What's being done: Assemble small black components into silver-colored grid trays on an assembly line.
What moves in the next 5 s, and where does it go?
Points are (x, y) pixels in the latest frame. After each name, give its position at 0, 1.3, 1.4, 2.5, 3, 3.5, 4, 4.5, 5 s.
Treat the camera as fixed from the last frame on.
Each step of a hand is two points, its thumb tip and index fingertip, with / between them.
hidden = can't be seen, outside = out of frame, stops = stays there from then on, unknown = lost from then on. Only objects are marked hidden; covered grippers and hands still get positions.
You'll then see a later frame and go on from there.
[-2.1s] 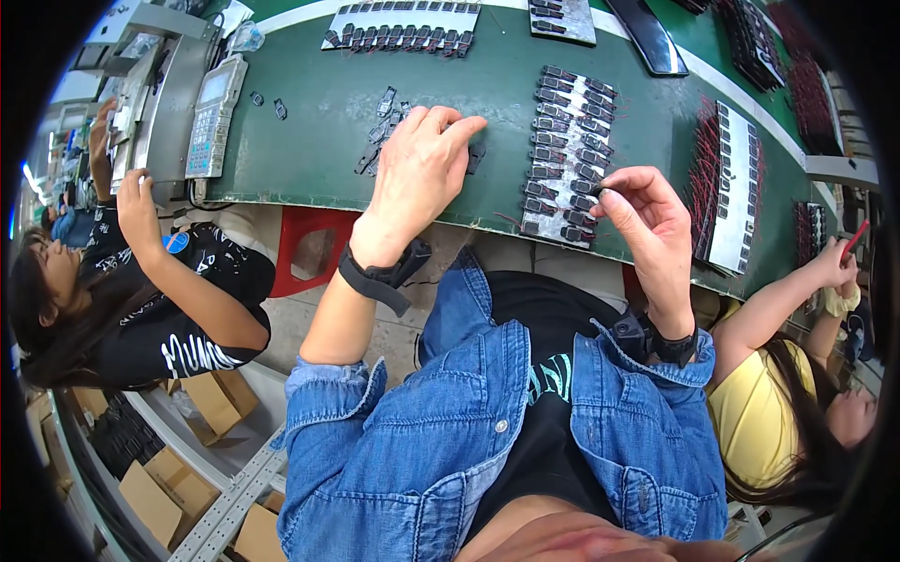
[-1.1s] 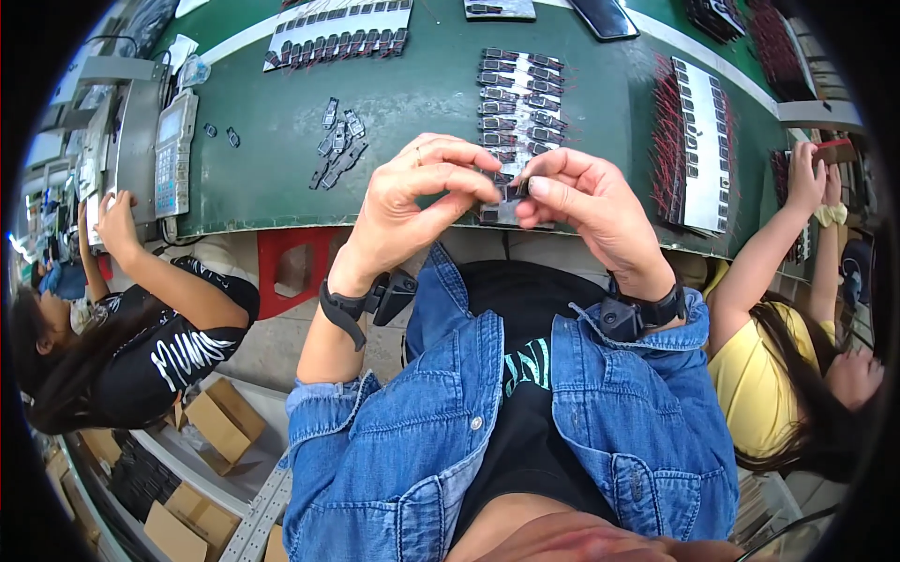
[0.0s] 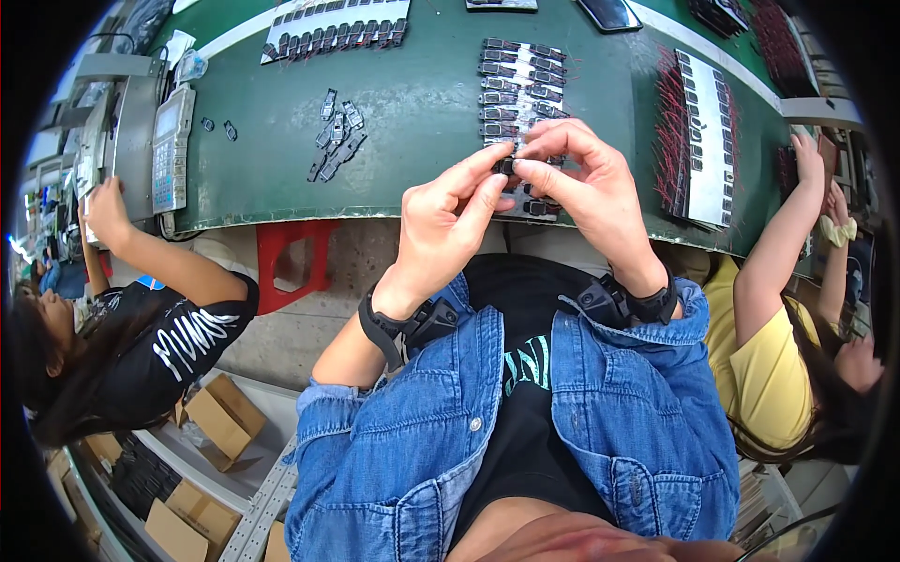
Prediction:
small black wired component: (509, 166) (445, 175) (445, 178) hidden hidden hidden hidden hidden hidden
black plastic housing: (502, 167) (433, 180) (432, 183) hidden hidden hidden hidden hidden hidden
small black wired component: hidden hidden hidden (558, 177) (572, 143) (502, 139) (486, 143) (488, 158) (471, 155)
black plastic housing: hidden hidden hidden hidden (411, 123) (449, 126) (482, 141) (485, 159) (471, 155)
left hand: (496, 183)/(503, 145) (418, 183)/(430, 171) (422, 188)/(433, 175) (369, 135)/(364, 130) (407, 149)/(401, 135) (439, 149)/(434, 126) (468, 152)/(476, 129) (472, 162)/(486, 140) (451, 165)/(454, 148)
right hand: (526, 165)/(525, 153) (513, 225)/(506, 210) (521, 223)/(516, 206) (565, 166)/(556, 157) (584, 141)/(579, 134) (516, 143)/(517, 130) (500, 147)/(497, 136) (502, 158)/(500, 146) (477, 167)/(479, 145)

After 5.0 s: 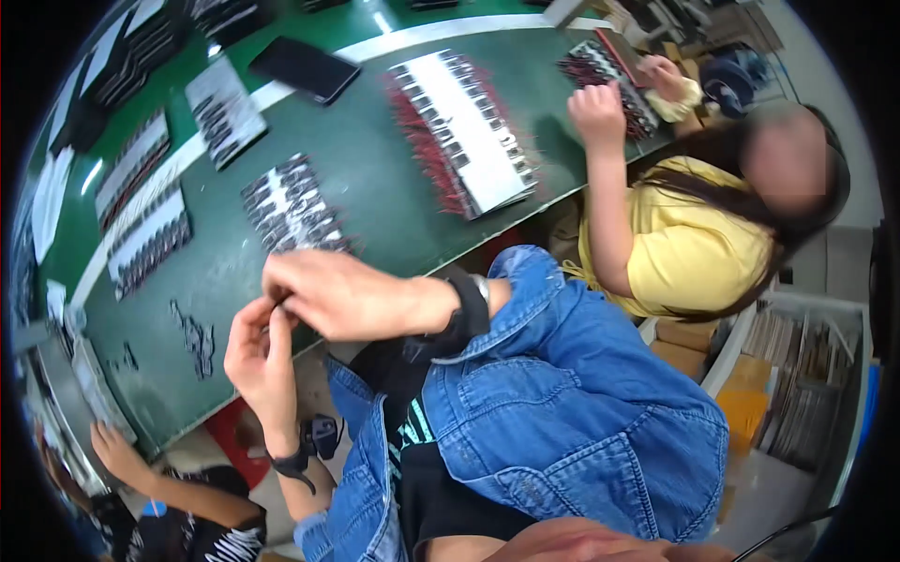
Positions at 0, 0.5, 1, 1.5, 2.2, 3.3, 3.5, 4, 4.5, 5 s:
bunch of black plastic housings: (195, 340) (195, 340) (195, 340) (184, 327) (170, 310) (567, 135) stops
small black wired component: (281, 299) (333, 243) (389, 192) (391, 200) (366, 216) (365, 218) (365, 219) (355, 239) (513, 147) (507, 174)
black plastic housing: (281, 299) (334, 243) (391, 191) (392, 198) (371, 214) (369, 216) (369, 216) (360, 237) (516, 146) (510, 172)
left hand: (275, 315)/(270, 298) (296, 307)/(285, 291) (220, 329)/(157, 336) (203, 281)/(186, 278) (169, 274)/(168, 302) (558, 122)/(541, 111) (327, 237)/(279, 194) (218, 309)/(178, 286) (201, 298)/(186, 278) (227, 314)/(212, 293)
right hand: (287, 309)/(277, 292) (307, 293)/(287, 277) (400, 200)/(394, 179) (403, 200)/(397, 185) (375, 222)/(371, 207) (347, 288)/(332, 252) (383, 224)/(375, 209) (375, 238)/(365, 224) (540, 152)/(530, 132) (518, 183)/(507, 168)

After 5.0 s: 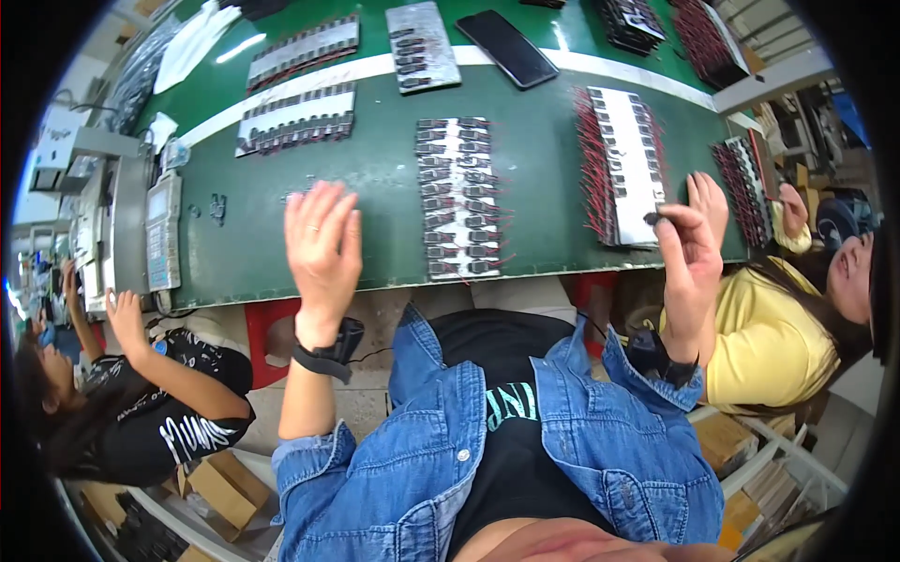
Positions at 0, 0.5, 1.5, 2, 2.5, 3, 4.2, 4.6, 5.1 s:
silver tray full of black components: (458, 197) (458, 197) (456, 194) (447, 193) (446, 196) (425, 164) outside outside (635, 4)
small black wired component: (651, 218) (514, 247) (524, 245) (550, 238) (549, 237) (530, 242) hidden hidden (521, 255)
black plastic housing: (654, 218) (516, 248) (525, 244) (551, 236) (550, 235) (531, 240) hidden hidden (522, 254)
left hand: (350, 220)/(348, 195) (437, 262)/(418, 218) (427, 223)/(425, 206) (413, 230)/(411, 209) (414, 231)/(415, 211) (386, 207)/(385, 183) outside outside outside
right hand: (656, 230)/(653, 213) (523, 244)/(515, 233) (533, 240)/(525, 231) (557, 235)/(549, 225) (554, 232)/(548, 225) (538, 239)/(532, 232) (511, 247)/(498, 241) (518, 253)/(504, 247) (525, 257)/(517, 247)

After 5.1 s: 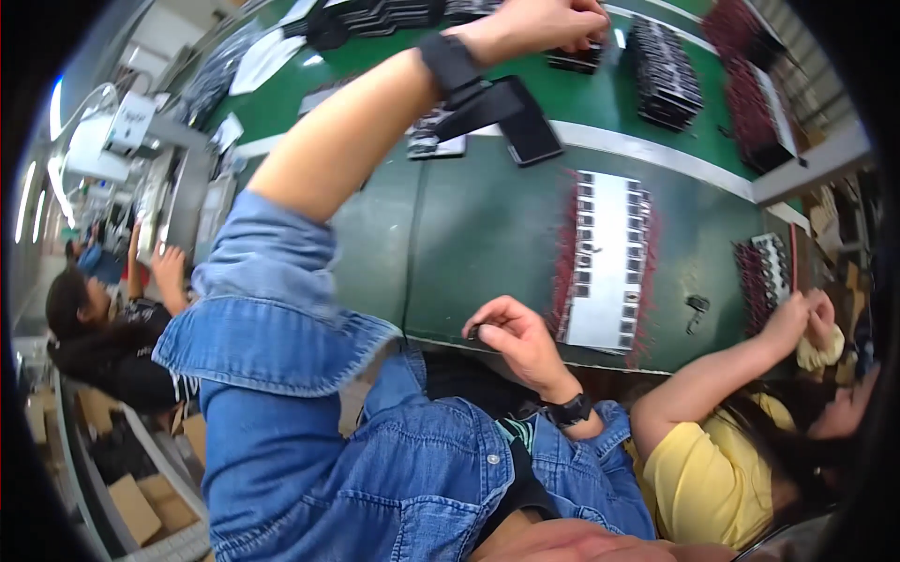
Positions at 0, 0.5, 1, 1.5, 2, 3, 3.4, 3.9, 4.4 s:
partly filled silver tray: (436, 136) (436, 136) (450, 122) (455, 211) (430, 273) (421, 277) stops
small black wired component: (475, 332) (479, 329) (489, 332) (483, 337) (486, 323) (452, 318) (457, 316) (464, 313) (466, 312)
black plastic housing: (477, 332) (481, 327) (491, 332) (485, 336) (488, 323) (455, 319) (460, 317) (467, 314) (468, 313)
left hand: (592, 23)/(590, 30) (418, 156)/(422, 115) (454, 93)/(451, 65) (462, 178)/(457, 138) (422, 279)/(422, 241) (435, 360)/(440, 296) (437, 354)/(439, 292) (432, 352)/(437, 306) (437, 360)/(434, 315)
right hand: (479, 335)/(473, 324) (483, 327)/(481, 318) (489, 329)/(486, 319) (485, 334)/(482, 326) (489, 325)/(490, 314) (464, 325)/(462, 313) (468, 324)/(466, 312) (474, 322)/(472, 308) (474, 319)/(474, 303)

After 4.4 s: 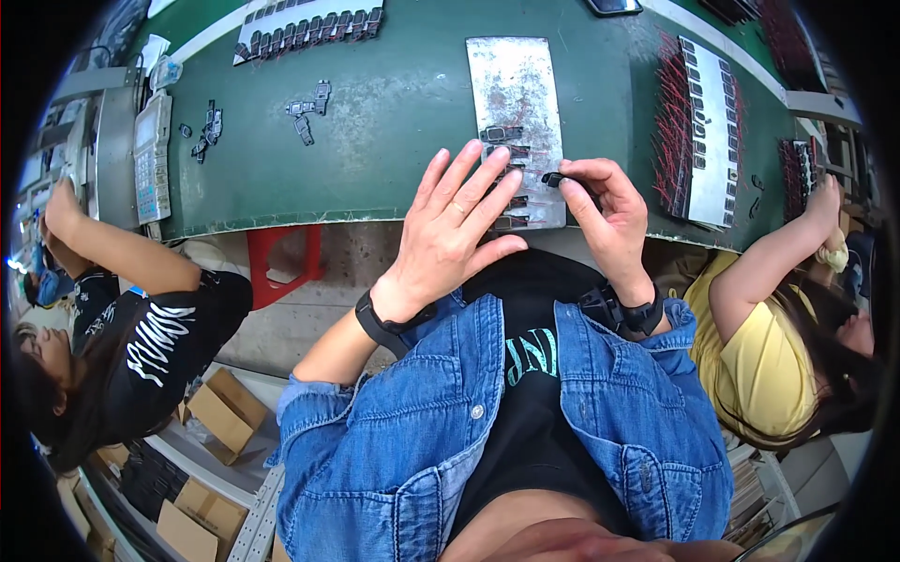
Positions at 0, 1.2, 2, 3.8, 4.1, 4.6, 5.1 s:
small black wired component: hidden hidden hidden (514, 145) (517, 147) (517, 178) hidden
black plastic housing: hidden hidden hidden (509, 147) (512, 148) (514, 178) (494, 101)
left hand: (517, 243)/(519, 184) (374, 124)/(333, 77) (370, 112)/(376, 91) (493, 143)/(504, 127) (499, 144)/(508, 127) (494, 162)/(501, 148) (479, 101)/(476, 96)
right hand: (564, 188)/(562, 167) (553, 143)/(534, 125) (714, 63)/(714, 55) (538, 148)/(531, 134) (532, 149)/(530, 133) (539, 179)/(527, 142) (741, 102)/(738, 85)

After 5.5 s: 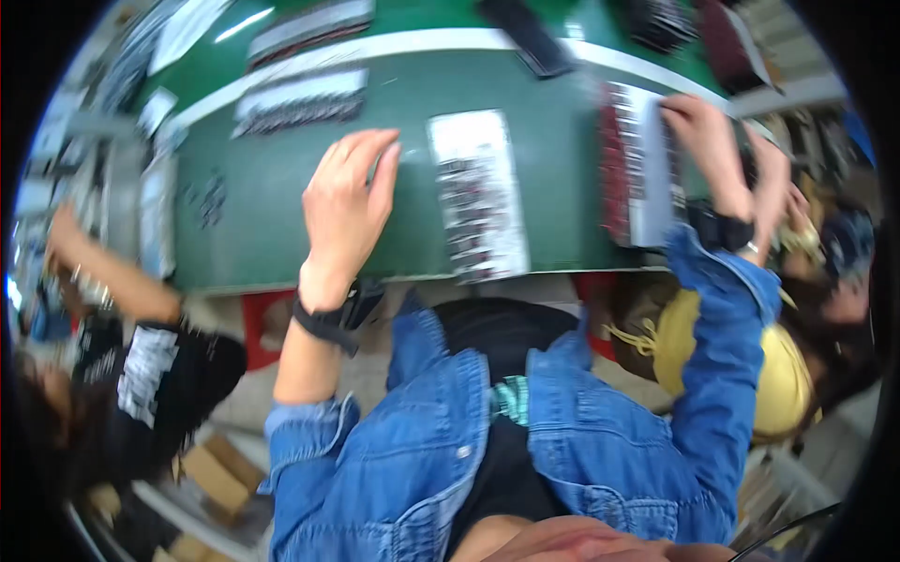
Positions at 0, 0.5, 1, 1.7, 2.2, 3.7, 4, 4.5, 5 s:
small black wired component: hidden (718, 101) (465, 194) (474, 207) (474, 202) (478, 202) (478, 201) (477, 208) (452, 152)
black plastic housing: (330, 177) (331, 177) (457, 193) (470, 209) (470, 204) (474, 204) (473, 203) (472, 210) (444, 152)
left hand: (386, 156)/(387, 146) (318, 179)/(322, 167) (440, 199)/(447, 175) (463, 207)/(471, 184) (460, 204)/(469, 183) (462, 204)/(475, 187) (459, 201)/(472, 185) (461, 211)/(469, 190) (433, 167)/(433, 158)
right hand: (666, 111)/(663, 100) (711, 111)/(712, 101) (484, 208)/(473, 195) (489, 207)/(483, 197) (494, 210)/(485, 196) (496, 211)/(493, 196) (495, 215)/(494, 198) (491, 221)/(491, 205) (608, 191)/(610, 165)

